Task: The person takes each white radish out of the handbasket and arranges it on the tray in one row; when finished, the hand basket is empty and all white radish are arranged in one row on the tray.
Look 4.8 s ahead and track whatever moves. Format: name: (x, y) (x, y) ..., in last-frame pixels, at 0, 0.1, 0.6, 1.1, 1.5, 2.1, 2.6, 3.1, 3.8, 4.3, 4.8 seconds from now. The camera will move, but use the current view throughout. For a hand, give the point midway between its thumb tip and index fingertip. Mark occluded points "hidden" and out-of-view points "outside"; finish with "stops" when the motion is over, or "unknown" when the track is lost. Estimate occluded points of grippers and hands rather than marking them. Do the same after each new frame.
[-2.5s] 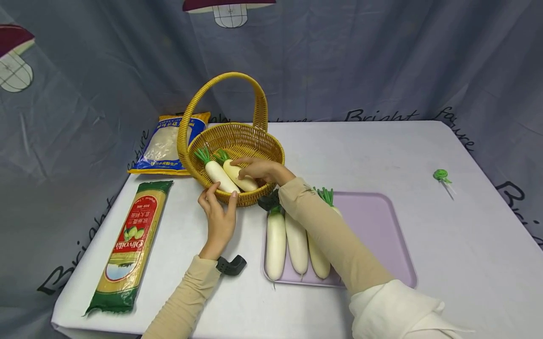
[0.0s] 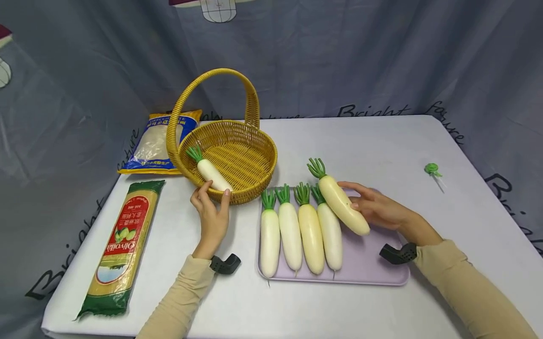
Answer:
cream-white radish with green top: (343, 205) (347, 209) (357, 227) (353, 234) stops
right hand: (351, 195) (355, 199) (363, 217) (355, 225) (352, 226) (354, 209) (328, 180) (266, 167) (230, 162) (226, 174) (225, 177)

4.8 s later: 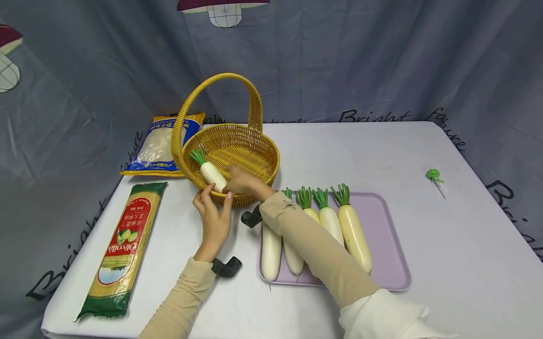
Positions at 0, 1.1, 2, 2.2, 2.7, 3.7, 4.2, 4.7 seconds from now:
white radish with green top: (215, 177) (217, 177) (217, 168) (219, 165) (245, 148) (364, 203) (381, 235) (378, 241)
right hand: (228, 179) (222, 177) (224, 163) (226, 161) (253, 143) (378, 204) (394, 235) (383, 246)

